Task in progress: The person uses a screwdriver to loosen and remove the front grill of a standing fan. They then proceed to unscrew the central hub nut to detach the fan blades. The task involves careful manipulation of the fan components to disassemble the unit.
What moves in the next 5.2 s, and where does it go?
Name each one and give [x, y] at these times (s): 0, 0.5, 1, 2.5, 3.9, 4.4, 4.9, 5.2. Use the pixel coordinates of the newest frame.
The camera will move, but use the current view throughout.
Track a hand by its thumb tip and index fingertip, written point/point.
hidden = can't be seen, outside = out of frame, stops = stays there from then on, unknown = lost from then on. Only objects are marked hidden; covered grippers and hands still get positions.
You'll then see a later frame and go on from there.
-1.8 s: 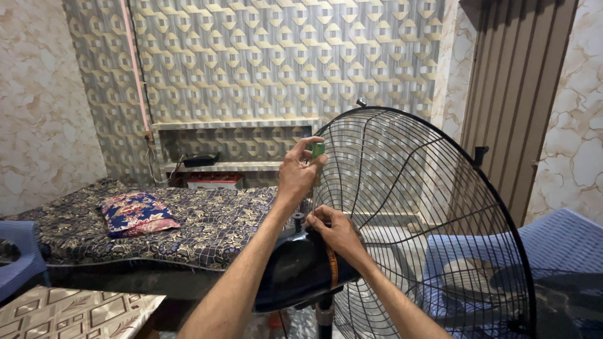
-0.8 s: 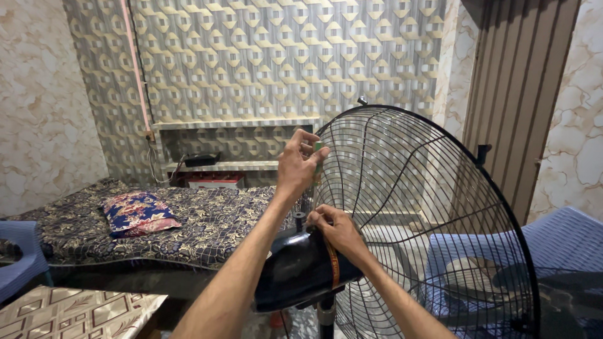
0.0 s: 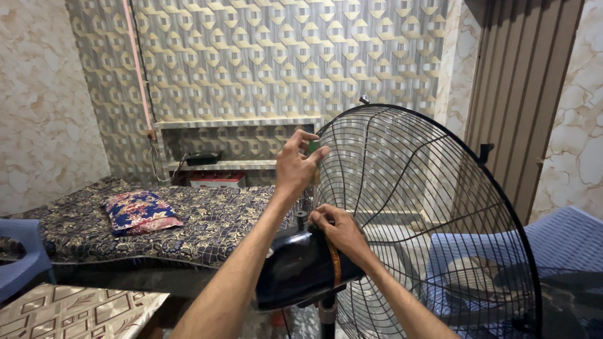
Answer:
green-handled screwdriver: [316, 173] [315, 173] [315, 174] [314, 174] [281, 226] stops
left hand: [328, 148]/[316, 140] [325, 146]/[320, 140] [321, 143]/[319, 137] [317, 158]/[310, 138] [309, 218]/[300, 209] [312, 212]/[301, 215] stops

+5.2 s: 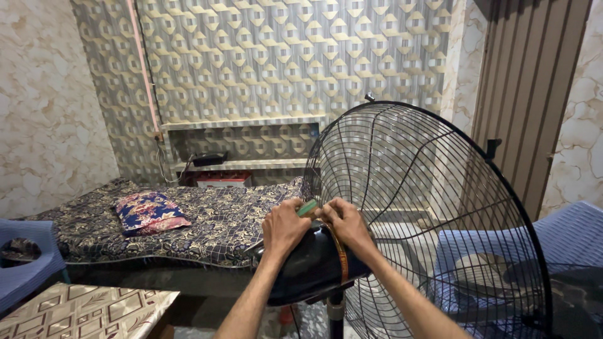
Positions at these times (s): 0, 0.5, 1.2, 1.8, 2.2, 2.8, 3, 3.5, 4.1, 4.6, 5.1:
green-handled screwdriver: [285, 224] [286, 224] [285, 224] [285, 223] [284, 224] [285, 223] [284, 224] [280, 203] [301, 167] [303, 171] [307, 172]
left hand: [317, 210]/[305, 208] [321, 214]/[308, 208] [313, 213]/[306, 207] [314, 212]/[307, 204] [310, 214]/[305, 208] [309, 214]/[306, 206] [309, 214]/[306, 206] [306, 181]/[300, 187] [294, 125]/[307, 135] [303, 135]/[311, 142] [321, 145]/[313, 141]
right hand: [325, 206]/[324, 211] [321, 206]/[320, 209] [320, 210]/[319, 210] [322, 207]/[321, 207] [326, 208]/[322, 208] [324, 209]/[325, 206] [324, 208]/[324, 207] [315, 206]/[311, 201] [318, 201]/[310, 200] [312, 203]/[308, 199] [313, 203]/[309, 197]

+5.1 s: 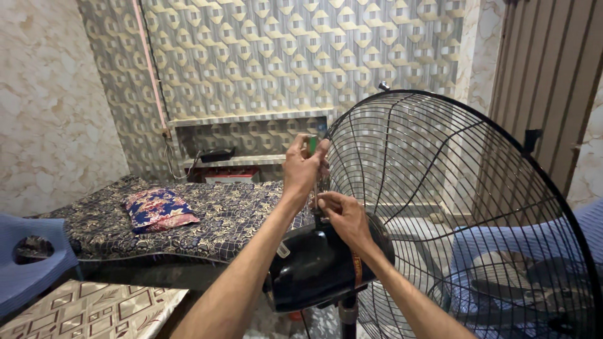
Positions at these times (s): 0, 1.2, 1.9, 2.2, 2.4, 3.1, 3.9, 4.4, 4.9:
left hand: [329, 141]/[320, 137] [314, 132]/[327, 133] [317, 134]/[322, 134] [320, 138]/[315, 137] [323, 141]/[315, 139] [330, 144]/[314, 139] [315, 140]/[322, 133] [325, 140]/[309, 132] [323, 141]/[316, 132]

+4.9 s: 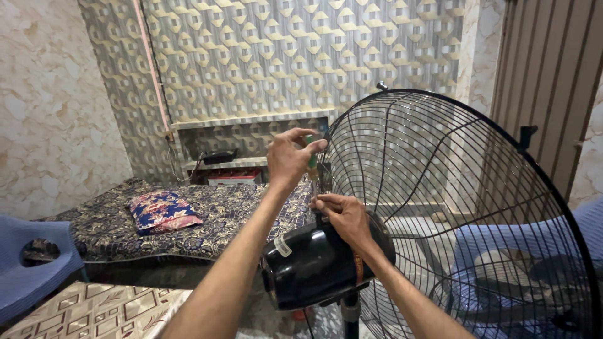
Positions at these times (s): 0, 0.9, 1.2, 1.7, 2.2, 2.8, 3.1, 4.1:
left hand: [321, 142]/[314, 133] [320, 138]/[322, 128] [322, 138]/[315, 131] [314, 137]/[319, 129] [308, 137]/[307, 136] [325, 144]/[313, 133] [315, 137]/[318, 129] [312, 132]/[316, 129]

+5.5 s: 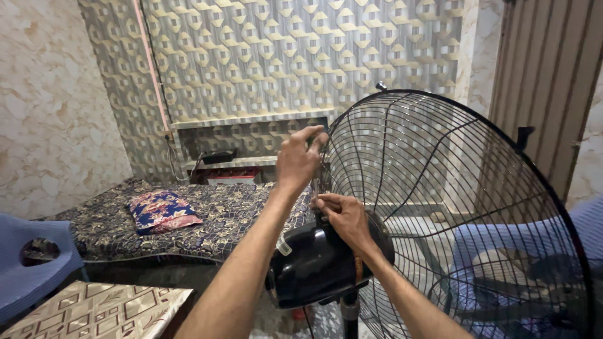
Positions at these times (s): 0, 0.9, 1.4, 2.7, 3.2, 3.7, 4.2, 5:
left hand: [324, 135]/[320, 126] [319, 134]/[313, 133] [320, 136]/[319, 134] [314, 129]/[316, 127] [319, 132]/[303, 135] [310, 128]/[321, 129] [307, 127]/[317, 129] [315, 126]/[325, 126]

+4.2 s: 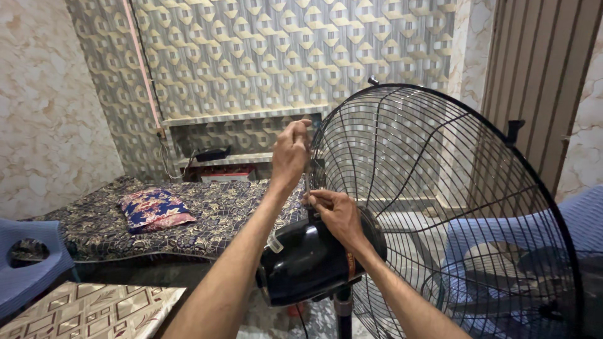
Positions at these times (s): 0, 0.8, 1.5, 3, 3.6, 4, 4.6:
left hand: [300, 123]/[310, 126] [308, 122]/[318, 122] [308, 122]/[315, 123] [318, 126]/[314, 127] [314, 128]/[315, 127] stops

